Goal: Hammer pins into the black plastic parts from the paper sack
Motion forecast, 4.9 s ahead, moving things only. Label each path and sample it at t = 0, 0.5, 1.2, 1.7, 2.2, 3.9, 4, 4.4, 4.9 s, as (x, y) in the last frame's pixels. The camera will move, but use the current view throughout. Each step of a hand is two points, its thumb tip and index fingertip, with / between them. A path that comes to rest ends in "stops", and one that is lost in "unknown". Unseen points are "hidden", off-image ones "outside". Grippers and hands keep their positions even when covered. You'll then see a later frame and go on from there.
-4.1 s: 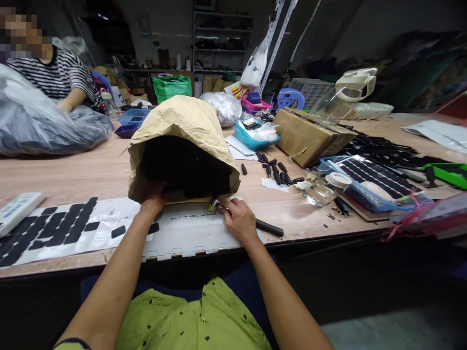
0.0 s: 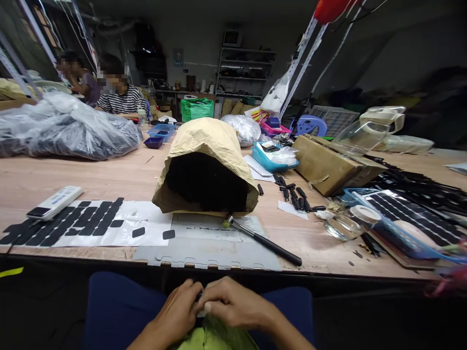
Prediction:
small hammer with black handle: (263, 240) (263, 240) (263, 242) (243, 251) (227, 249) (253, 239) stops
black plastic part: (198, 297) (197, 316) (199, 228) (204, 229) (202, 226) hidden hidden hidden hidden
left hand: (193, 299)/(199, 300) (187, 308)/(201, 309) (201, 231)/(204, 222) (205, 232)/(207, 225) (203, 229)/(207, 226) unknown
right hand: (211, 298)/(203, 307) (227, 299)/(217, 295) (253, 236)/(256, 237) (238, 251)/(236, 238) (227, 254)/(220, 232) (245, 232)/(243, 223) stops

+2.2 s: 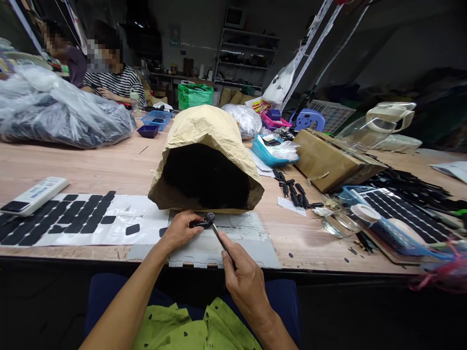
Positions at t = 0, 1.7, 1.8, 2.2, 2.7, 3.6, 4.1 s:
small hammer with black handle: (227, 249) (253, 237) (254, 238) (254, 238) (253, 237) (228, 247) (231, 249)
black plastic part: hidden hidden hidden hidden (186, 200) (204, 226) (204, 225)
right hand: (227, 253)/(219, 231) (245, 229)/(242, 220) (245, 229)/(242, 220) (245, 229)/(242, 220) (243, 229)/(242, 220) (229, 248)/(220, 230) (233, 249)/(223, 231)

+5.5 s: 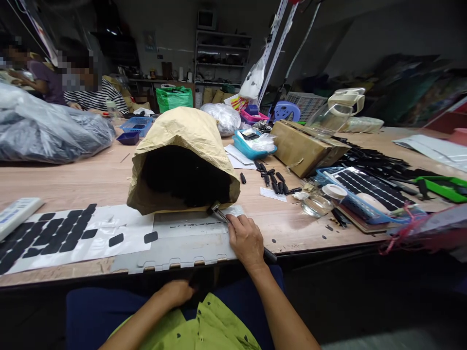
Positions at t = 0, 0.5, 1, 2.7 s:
black plastic part: hidden hidden (176, 200) (190, 224)
left hand: (201, 294)/(202, 278) (173, 193)/(175, 188) (180, 204)/(180, 197) (192, 227)/(192, 222)

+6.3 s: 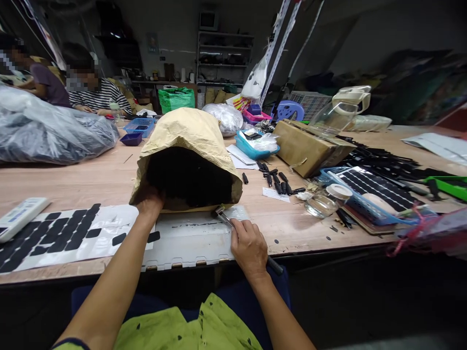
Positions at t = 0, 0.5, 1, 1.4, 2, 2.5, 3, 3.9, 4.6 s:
small hammer with black handle: (247, 239) (247, 240) (246, 238) (219, 250) (220, 251) (251, 241) stops
left hand: (164, 191)/(157, 193) (167, 197)/(158, 193) (193, 234)/(193, 229) (193, 233)/(195, 228) (192, 233)/(195, 228) (195, 234)/(198, 229) (189, 287)/(194, 272) unknown
right hand: (236, 228)/(232, 220) (236, 228)/(231, 220) (233, 226)/(231, 223) (216, 244)/(208, 230) (218, 245)/(211, 231) (237, 226)/(235, 221) stops

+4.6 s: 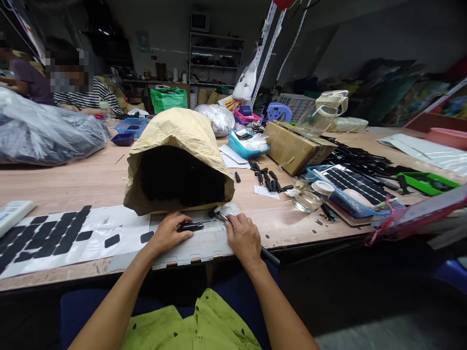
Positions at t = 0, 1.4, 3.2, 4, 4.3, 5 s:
small hammer with black handle: (245, 236) (224, 238) (247, 240) (246, 240) (246, 237) (208, 246)
left hand: (191, 230)/(193, 223) (189, 232)/(191, 226) (157, 193)/(150, 183) (188, 230)/(187, 225) (187, 230)/(188, 226) (188, 231)/(190, 230)
right hand: (229, 222)/(228, 218) (219, 229)/(213, 217) (230, 224)/(228, 218) (230, 224)/(228, 218) (231, 223)/(228, 219) (203, 236)/(194, 225)

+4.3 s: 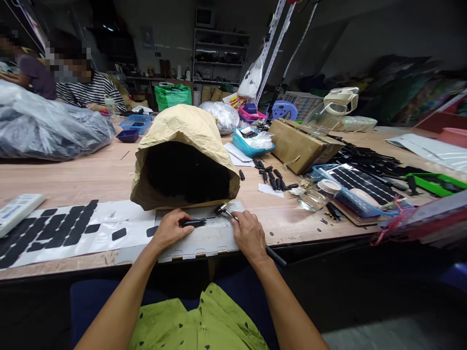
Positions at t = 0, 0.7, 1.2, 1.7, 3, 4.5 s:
small hammer with black handle: (250, 234) (212, 242) (228, 237) (247, 237) stops
left hand: (191, 226)/(193, 222) (192, 226)/(194, 225) (192, 227)/(193, 222) (194, 227)/(195, 225) (190, 281)/(196, 275) (179, 176)/(172, 176)
right hand: (235, 220)/(232, 216) (207, 232)/(199, 221) (222, 226)/(215, 215) (229, 223)/(226, 217) stops

